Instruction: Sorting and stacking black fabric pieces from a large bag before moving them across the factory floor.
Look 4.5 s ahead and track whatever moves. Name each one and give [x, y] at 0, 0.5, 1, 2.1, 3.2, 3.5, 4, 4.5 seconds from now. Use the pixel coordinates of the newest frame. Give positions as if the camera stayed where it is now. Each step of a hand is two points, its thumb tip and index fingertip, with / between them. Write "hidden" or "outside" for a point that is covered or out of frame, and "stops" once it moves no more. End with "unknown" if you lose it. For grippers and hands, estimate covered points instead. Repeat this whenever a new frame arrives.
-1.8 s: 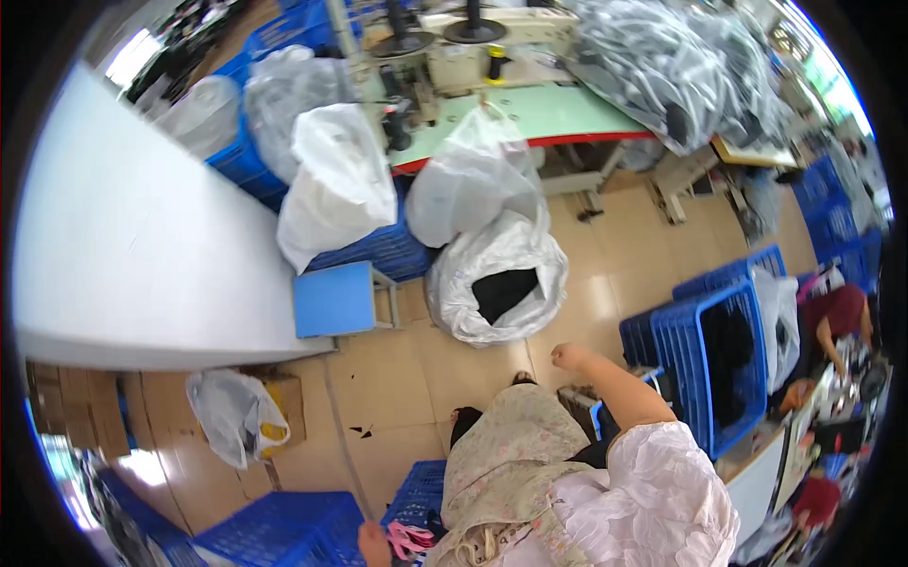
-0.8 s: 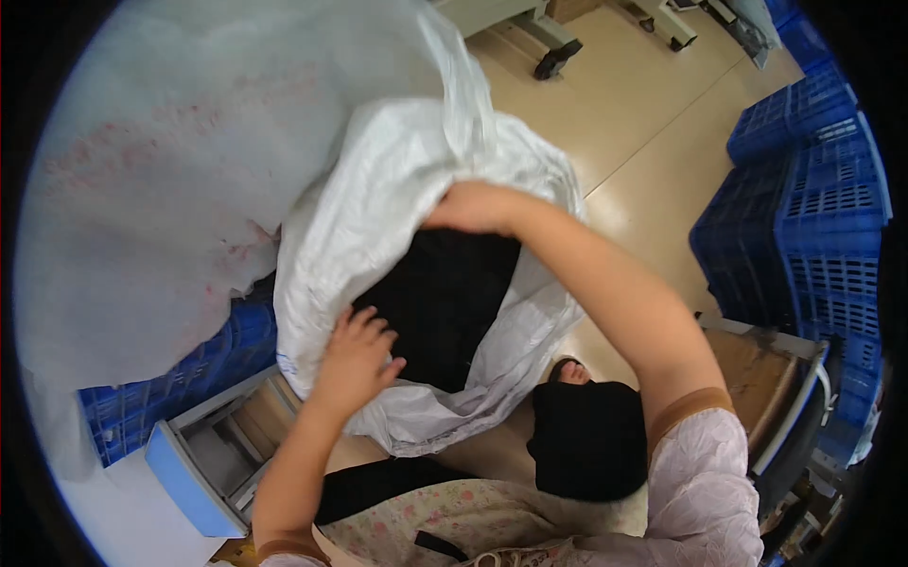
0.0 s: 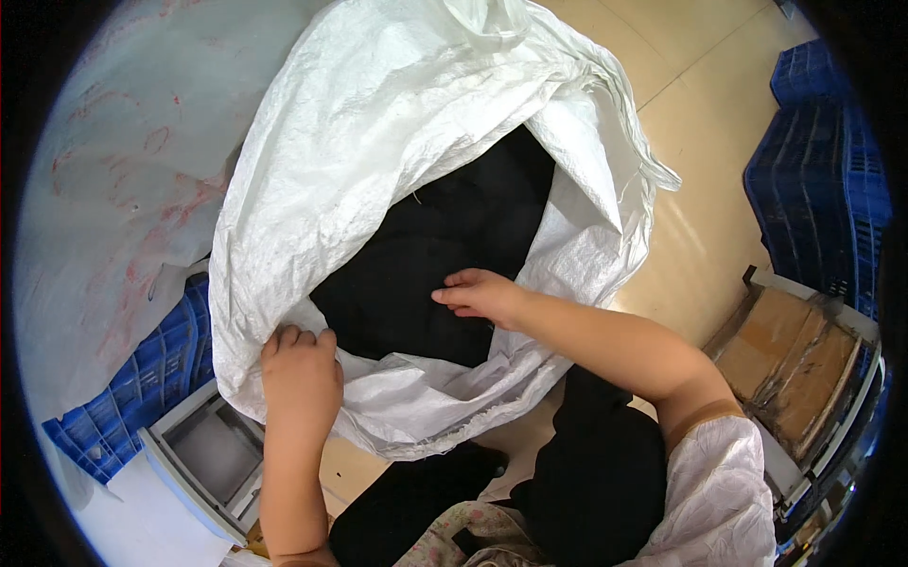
stack of black fabric pieces: hidden hidden hidden [380, 315] [383, 315] [390, 315] [387, 334] [372, 366]
left hand: [332, 359]/[331, 339] [331, 351]/[320, 330] [320, 356]/[312, 353] [325, 374]/[330, 337] [353, 357]/[357, 323] [358, 340]/[365, 308] [345, 370]/[345, 284] [350, 385]/[348, 349]
right hand: [434, 301]/[448, 292] [379, 361]/[362, 307] [385, 347]/[351, 307] [414, 283]/[434, 254] [413, 318]/[413, 284] [411, 317]/[409, 289] [413, 378]/[379, 327] [405, 394]/[374, 343]

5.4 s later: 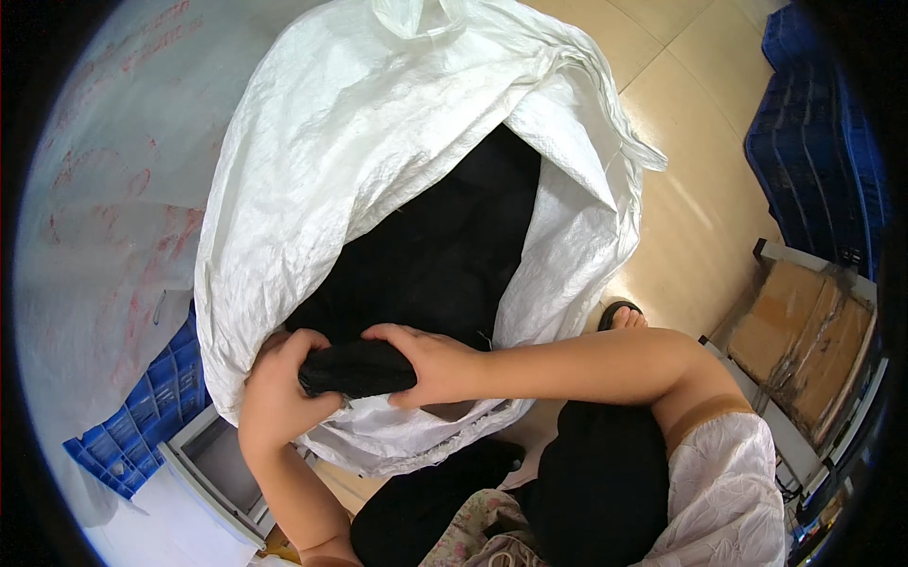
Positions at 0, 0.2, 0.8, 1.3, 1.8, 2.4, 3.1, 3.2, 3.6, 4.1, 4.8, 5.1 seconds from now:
stack of black fabric pieces: [357, 369] [358, 369] [372, 380] [381, 368] [359, 347] [381, 295] [392, 306] [391, 306] [391, 304] [385, 316] [378, 317] [377, 313]
left hand: [334, 392]/[322, 354] [333, 395]/[322, 354] [328, 409]/[317, 367] [348, 403]/[341, 361] [320, 379]/[312, 337] [364, 343]/[333, 319] [396, 341]/[367, 324] [396, 341]/[367, 323] [386, 340]/[360, 321] [380, 336]/[333, 294] [367, 335]/[352, 321] [378, 336]/[370, 329]
right hand: [398, 401]/[368, 336] [397, 399]/[374, 340] [371, 242]/[379, 240] [395, 332]/[401, 318] [399, 369]/[381, 324] [420, 340]/[421, 280] [412, 370]/[415, 287] [410, 370]/[415, 287] [406, 369]/[414, 288] [411, 348]/[415, 292] [408, 360]/[409, 299] [408, 358]/[409, 298]

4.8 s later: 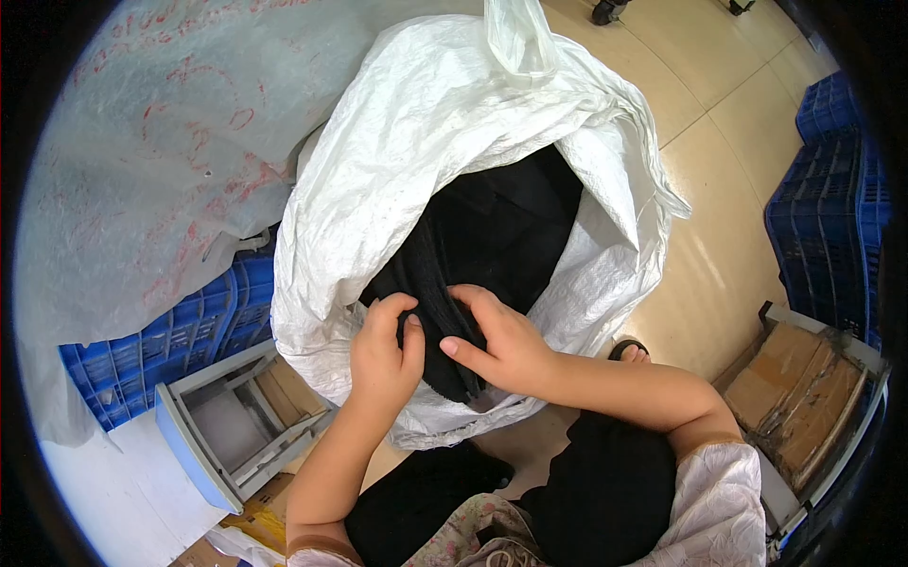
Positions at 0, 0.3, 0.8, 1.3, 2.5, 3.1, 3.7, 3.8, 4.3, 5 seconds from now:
stack of black fabric pieces: [428, 302] [428, 299] [428, 298] [430, 298] [429, 300] [461, 279] [315, 429] [193, 461] [183, 470] [180, 466]
left hand: [414, 317]/[404, 300] [424, 320]/[419, 312] [430, 321]/[417, 313] [433, 323]/[414, 314] [433, 323]/[410, 315] [508, 389]/[474, 294] [384, 433]/[384, 416] [377, 426]/[378, 411] [364, 432]/[353, 415] [415, 405]/[420, 388]

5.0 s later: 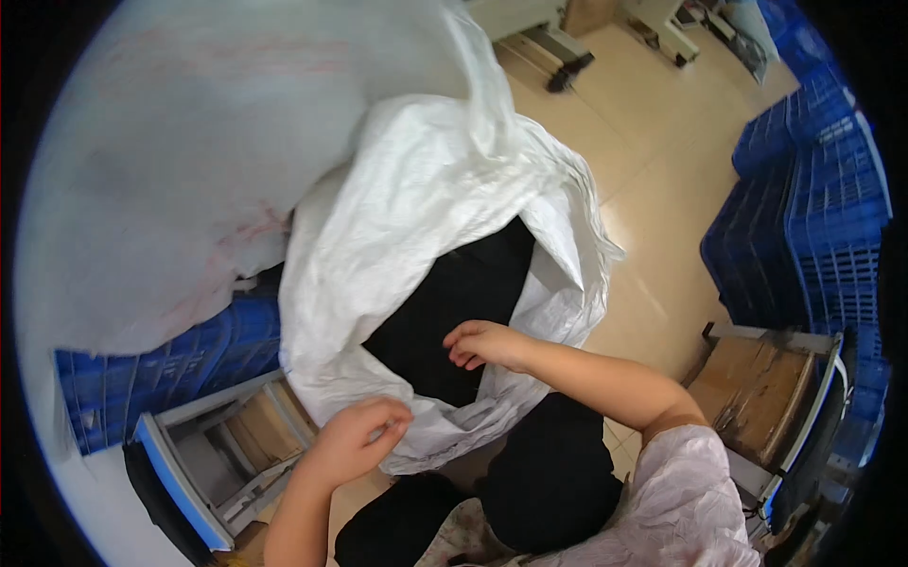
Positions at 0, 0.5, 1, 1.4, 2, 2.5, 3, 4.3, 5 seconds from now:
stack of black fabric pieces: hidden [427, 322] [421, 320] [435, 321] [462, 318] [460, 317] [457, 319] [456, 319] [449, 321]
left hand: [401, 432]/[403, 418] [399, 341]/[400, 322] [391, 307]/[393, 281] [396, 275]/[378, 257] [458, 342]/[446, 322] [454, 343]/[439, 323] [435, 336]/[431, 308] [447, 339]/[437, 317] [449, 340]/[436, 320]
right hand: [446, 352]/[440, 356] [441, 316]/[449, 303] [398, 301]/[415, 288] [440, 333]/[449, 314] [472, 336]/[480, 310] [469, 333]/[472, 310] [465, 334]/[470, 309] stops

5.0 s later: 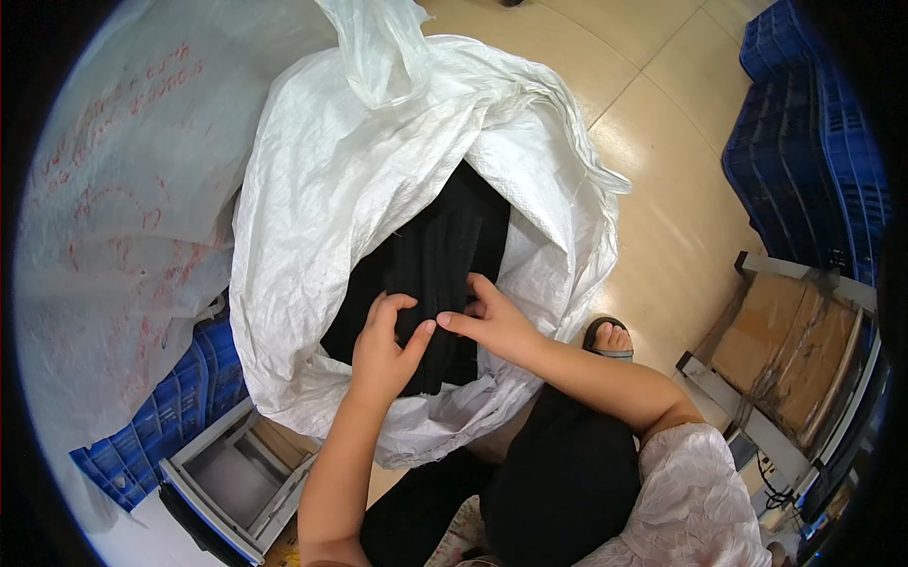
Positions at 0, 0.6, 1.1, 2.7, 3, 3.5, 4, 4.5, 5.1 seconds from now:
stack of black fabric pieces: [433, 295] [433, 293] [432, 292] [429, 291] [430, 291] [428, 292] [427, 291] [427, 291] [452, 291]
left hand: [429, 325]/[410, 302] [425, 328]/[409, 303] [422, 331]/[407, 300] [432, 323]/[417, 307] [434, 325]/[416, 308] [425, 325]/[415, 313] [425, 325]/[414, 313] [427, 325]/[415, 311] [455, 352]/[454, 327]
right hand: [442, 318]/[456, 279] [442, 319]/[452, 281] [441, 320]/[450, 281] [445, 316]/[449, 285] [445, 316]/[448, 285] [444, 312]/[447, 284] [445, 305]/[446, 285] [447, 302]/[445, 285] [491, 340]/[474, 305]

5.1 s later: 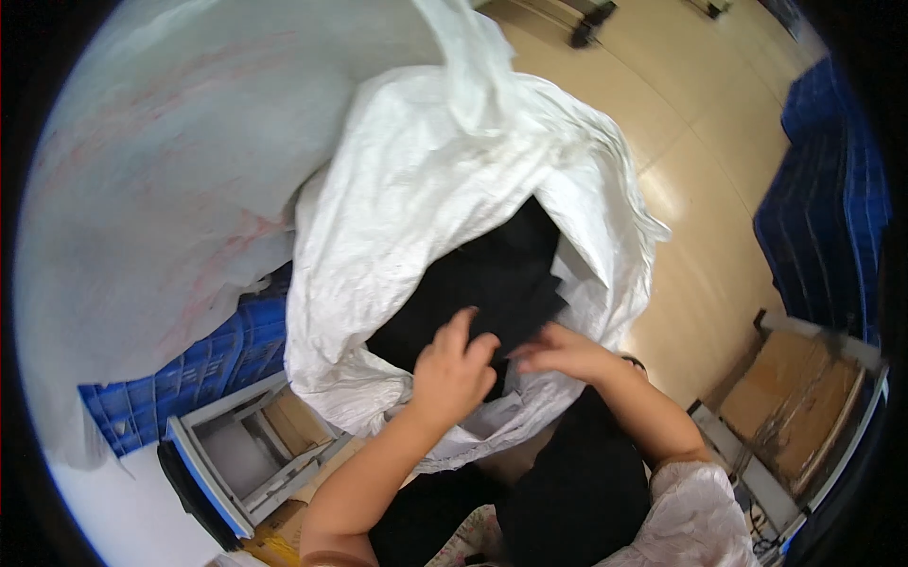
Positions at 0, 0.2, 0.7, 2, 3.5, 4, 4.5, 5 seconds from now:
stack of black fabric pieces: [497, 309] [503, 339] [179, 476] [188, 497] stops
left hand: [488, 366]/[492, 342] [515, 390]/[524, 374] [215, 509]/[157, 457] [329, 452]/[323, 431] [464, 362]/[446, 343] [447, 353]/[445, 339] [451, 359]/[440, 337] [455, 360]/[439, 332]
right hand: [522, 360]/[509, 326] [551, 331]/[534, 309] [573, 292]/[553, 259] [502, 330]/[506, 288] [457, 389]/[478, 350] [455, 391]/[473, 352] [453, 398]/[470, 354] [451, 407]/[467, 354]

